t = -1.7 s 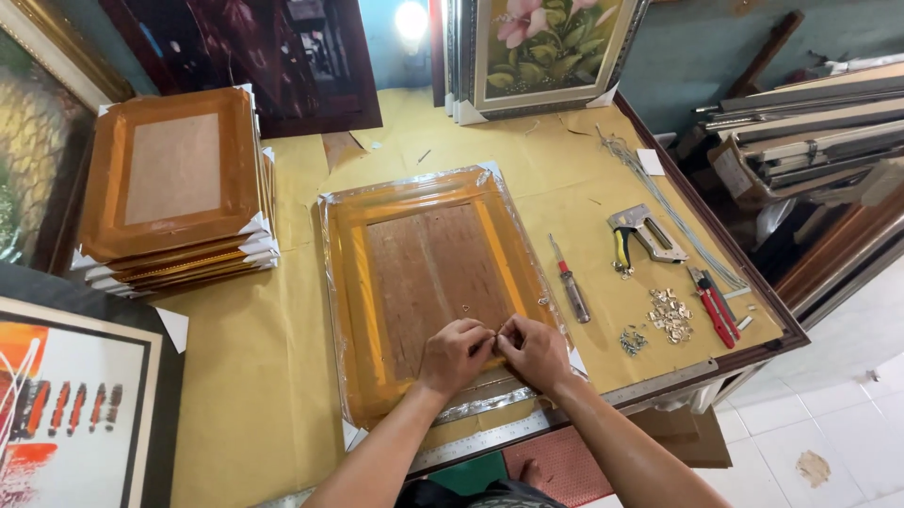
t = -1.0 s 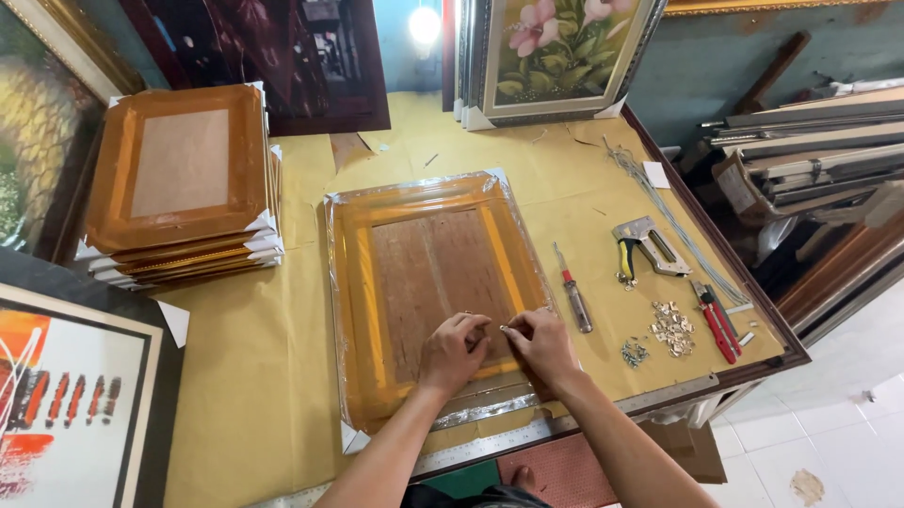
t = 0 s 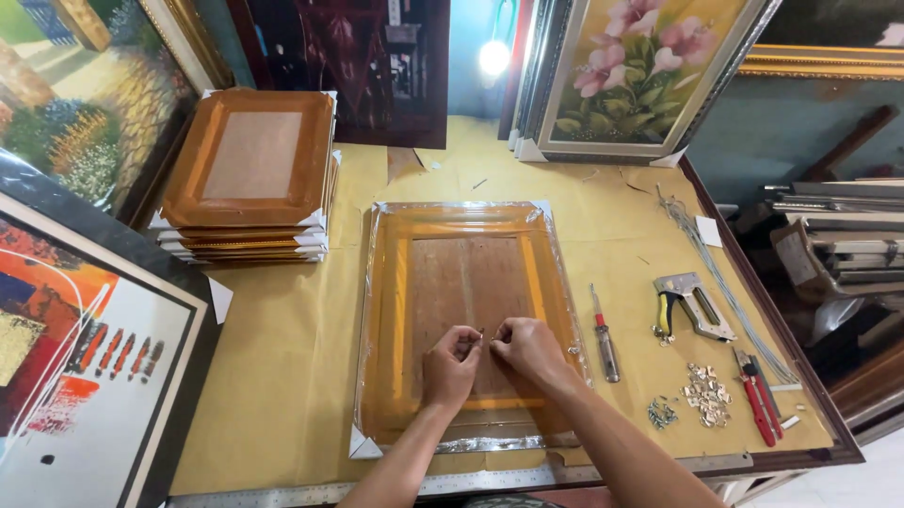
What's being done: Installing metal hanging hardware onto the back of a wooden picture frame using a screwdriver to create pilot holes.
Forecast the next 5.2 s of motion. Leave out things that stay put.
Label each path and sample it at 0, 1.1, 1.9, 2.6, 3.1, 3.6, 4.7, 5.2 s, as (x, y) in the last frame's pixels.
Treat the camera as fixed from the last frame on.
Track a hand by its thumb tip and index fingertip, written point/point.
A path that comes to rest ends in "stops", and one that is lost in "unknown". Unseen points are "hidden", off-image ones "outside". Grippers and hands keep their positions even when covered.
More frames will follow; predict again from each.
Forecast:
small metal screw: (482, 333) (488, 340) (494, 345) stops
small metal ring hanger: (492, 343) (499, 343) (503, 347) (521, 359) (520, 364) (518, 370) (500, 346) (498, 350)
right hand: (494, 346)/(497, 343) (507, 346)/(507, 342) (510, 351)/(512, 330) (518, 362)/(521, 358) (523, 364)/(535, 371) (530, 365)/(529, 360) (503, 349)/(503, 338) (500, 352)/(500, 339)

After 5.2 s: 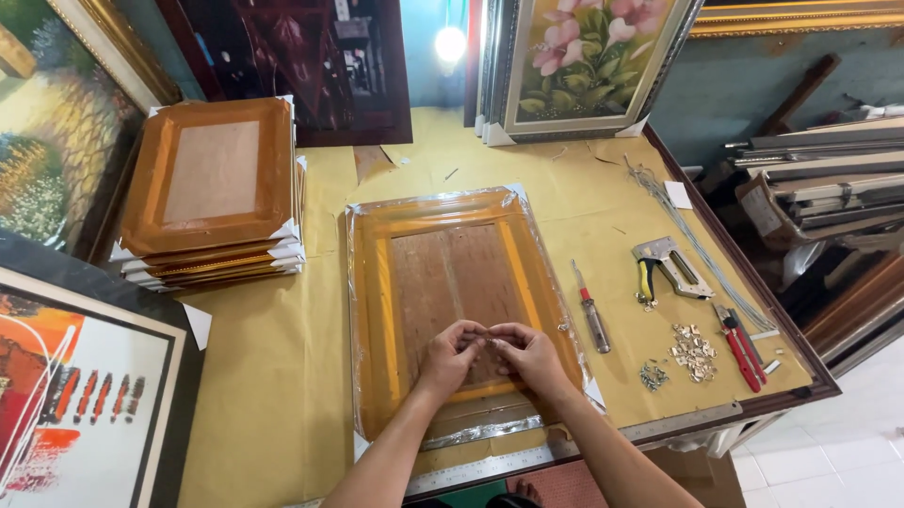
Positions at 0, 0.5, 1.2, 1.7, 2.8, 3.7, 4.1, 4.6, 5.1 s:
small metal screw: (486, 334) (487, 341) (486, 346) (490, 350) (486, 345) (491, 354) (489, 353) (490, 331) (599, 356)
small metal ring hanger: (490, 337) (491, 343) (491, 349) (494, 353) (490, 348) (495, 355) (494, 358) (529, 317) (693, 342)
left hand: (481, 342)/(485, 331) (482, 340)/(480, 326) (487, 352)/(483, 329) (491, 353)/(488, 338) (488, 359)/(483, 335) (497, 365)/(491, 346) (486, 359)/(487, 342) (487, 336)/(489, 334) (592, 361)/(598, 357)
right hand: (492, 339)/(491, 326) (491, 343)/(487, 333) (491, 352)/(489, 340) (490, 356)/(489, 353) (491, 358)/(485, 335) (493, 357)/(491, 353) (491, 361)/(493, 359) (531, 320)/(525, 316) (699, 347)/(689, 344)

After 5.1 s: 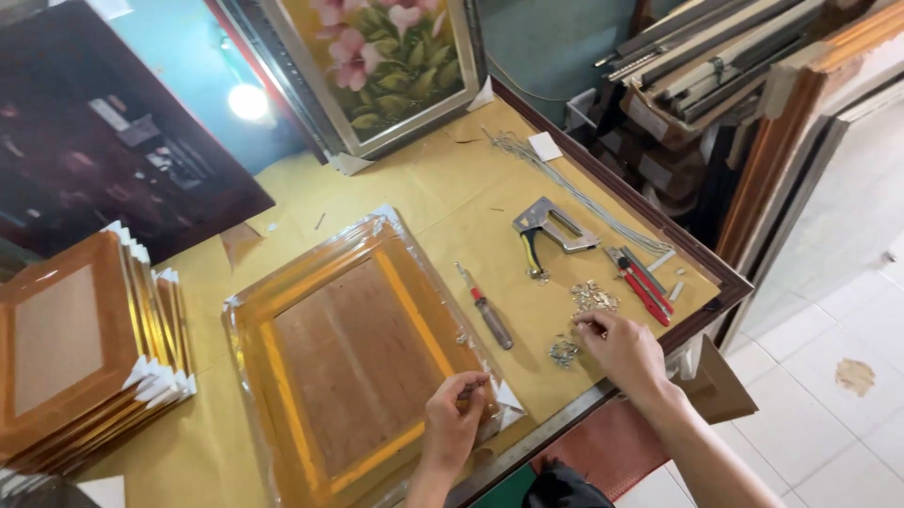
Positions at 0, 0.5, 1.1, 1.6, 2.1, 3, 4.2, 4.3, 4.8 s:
screwdriver with clear and red handle: (484, 309) (484, 309) (484, 309) (484, 309) (484, 309) (484, 309) (255, 447) (239, 460) (222, 474)
small metal screw: (487, 378) (528, 346) (460, 385) (316, 440) (295, 436) (361, 390) (253, 477) (255, 469) (245, 473)
small metal ring hanger: hidden hidden (492, 356) (338, 430) (292, 441) (374, 386) (253, 480) (253, 472) (243, 475)
left hand: (480, 388)/(488, 379) (527, 353)/(531, 350) (460, 388)/(460, 391) (315, 442)/(313, 443) (293, 441)/(295, 434) (359, 395)/(359, 398) (250, 481)/(253, 480) (250, 474)/(256, 471) (242, 477)/(248, 475)
right hand: (579, 327)/(573, 324) (575, 322)/(574, 315) (491, 361)/(495, 359) (346, 433)/(337, 436) (300, 444)/(291, 439) (377, 390)/(383, 387) (249, 459)/(238, 442) (228, 475)/(216, 455) (206, 493)/(196, 476)

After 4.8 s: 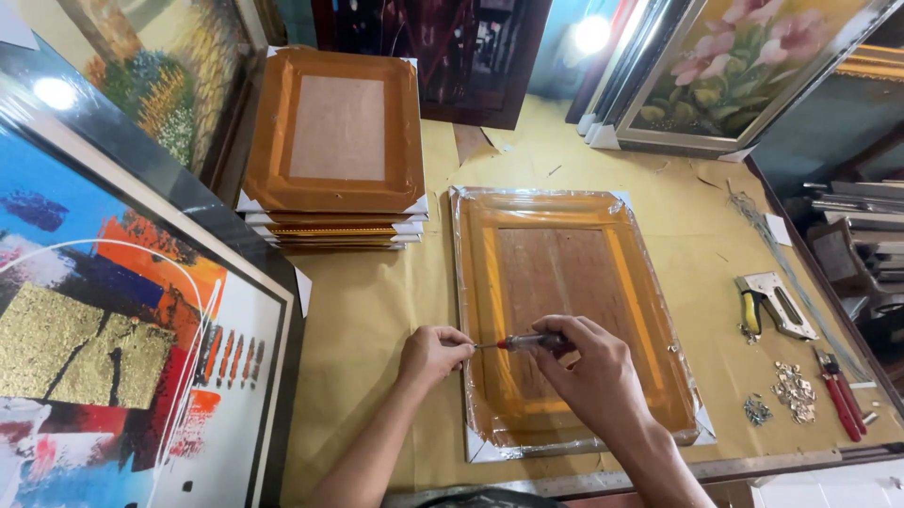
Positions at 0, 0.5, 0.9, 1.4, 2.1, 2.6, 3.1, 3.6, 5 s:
screwdriver with clear and red handle: (525, 341) (514, 342) (505, 329) (502, 330) stops
left hand: (471, 350)/(473, 351) (468, 350)/(471, 350) (466, 346)/(472, 342) (465, 347)/(476, 344) (470, 345)/(475, 349) (477, 369)/(474, 362) (476, 371)/(477, 367) stops
right hand: (535, 352)/(535, 331) (523, 354)/(525, 329) (522, 336)/(503, 314) (518, 333)/(498, 315) (506, 324)/(519, 324) (497, 337)/(497, 339) (499, 331)/(499, 341) (498, 317)/(492, 319) (493, 324)/(504, 338)

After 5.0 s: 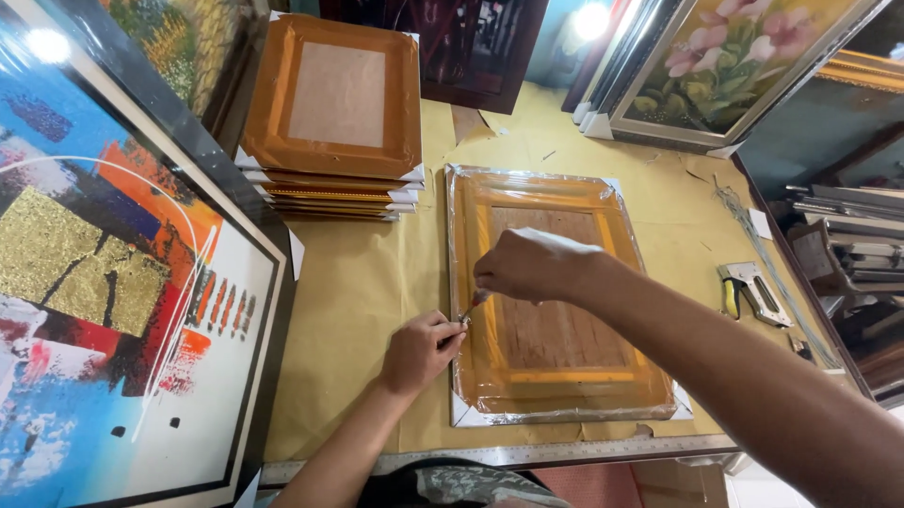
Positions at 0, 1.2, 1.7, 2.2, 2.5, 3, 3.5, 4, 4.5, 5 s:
right hand: (478, 283)/(488, 298) (488, 292)/(485, 273) (508, 287)/(483, 274) (500, 286)/(471, 282) (485, 276)/(489, 290) (481, 272)/(496, 281) (491, 272)/(499, 268) (486, 283)/(495, 289) (496, 296)/(486, 287) (483, 294)/(482, 299)

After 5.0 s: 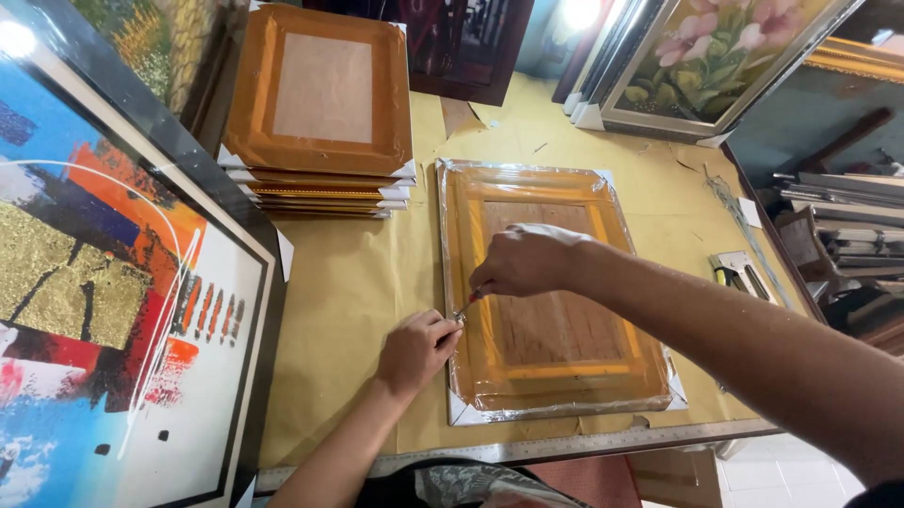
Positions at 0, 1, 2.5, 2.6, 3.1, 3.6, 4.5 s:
left hand: (459, 333)/(456, 333) (458, 334)/(455, 332) (458, 334)/(457, 331) (459, 333)/(458, 331) (465, 348)/(463, 328) (470, 347)/(469, 329) (459, 349)/(461, 326)
right hand: (479, 291)/(478, 296) (492, 288)/(484, 295) (479, 287)/(483, 295) (482, 280)/(483, 293) (481, 301)/(482, 301) (501, 279)/(485, 296) (475, 292)/(473, 295)

